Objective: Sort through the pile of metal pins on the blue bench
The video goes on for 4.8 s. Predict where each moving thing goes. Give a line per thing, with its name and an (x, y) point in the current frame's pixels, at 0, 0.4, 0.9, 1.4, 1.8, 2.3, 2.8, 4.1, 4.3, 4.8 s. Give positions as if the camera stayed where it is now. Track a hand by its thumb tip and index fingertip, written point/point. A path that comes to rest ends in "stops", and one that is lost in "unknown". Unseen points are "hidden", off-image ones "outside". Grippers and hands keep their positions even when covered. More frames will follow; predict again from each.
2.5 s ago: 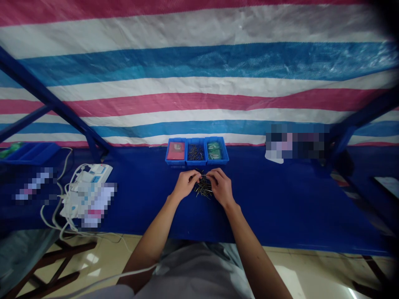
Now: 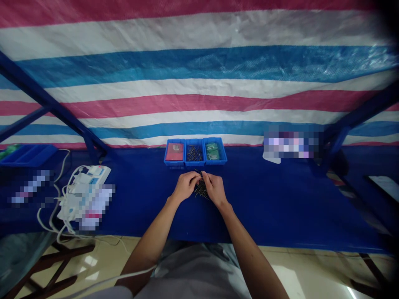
thin metal pin: (201, 174) (208, 174) (211, 151) hidden hidden hidden hidden hidden hidden hidden
thin metal pin: hidden hidden hidden hidden (217, 188) (218, 188) (210, 179) (200, 175) stops
left hand: (200, 176)/(201, 182) (195, 172)/(196, 178) (192, 170)/(193, 171) (193, 170)/(193, 170) (193, 170)/(194, 171) (193, 170)/(194, 171) (201, 178)/(202, 177) (200, 176)/(199, 176) stops
right hand: (204, 173)/(204, 185) (212, 172)/(215, 183) (211, 153)/(208, 150) (214, 174)/(211, 174) (224, 186)/(221, 185) (224, 187)/(222, 190) (217, 178)/(214, 181) (202, 177)/(198, 174) stops

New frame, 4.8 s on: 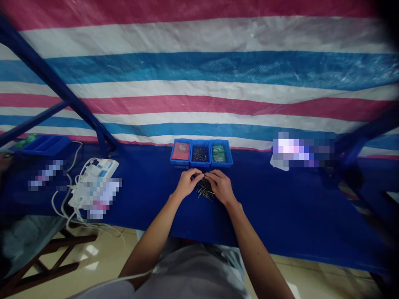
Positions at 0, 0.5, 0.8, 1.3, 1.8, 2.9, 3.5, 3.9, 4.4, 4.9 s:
right hand: (207, 177)/(202, 175) (207, 178)/(201, 177) (206, 178)/(202, 180) (206, 177)/(205, 184) (206, 176)/(205, 185) (206, 176)/(203, 179) (206, 176)/(206, 182) (207, 177)/(204, 176) stops

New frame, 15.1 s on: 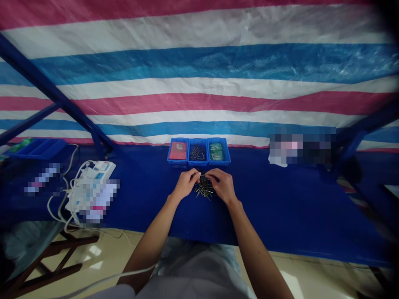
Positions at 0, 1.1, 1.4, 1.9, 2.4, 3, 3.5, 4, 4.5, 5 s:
thin metal pin: (203, 174) (203, 174) (205, 175) (203, 175) (204, 175) (206, 174) (200, 156) hidden hidden hidden
left hand: (200, 173)/(200, 181) (202, 176)/(203, 180) (203, 177)/(204, 181) (202, 176)/(202, 181) (202, 175)/(202, 181) (203, 175)/(203, 177) (198, 159)/(197, 157) (199, 169)/(200, 168) (199, 173)/(201, 171) (198, 172)/(199, 171)
right hand: (208, 174)/(204, 176) (206, 174)/(204, 179) (206, 172)/(211, 183) (206, 174)/(206, 179) (207, 175)/(205, 177) (210, 173)/(209, 171) (212, 172)/(209, 172) (210, 173)/(206, 171) stops

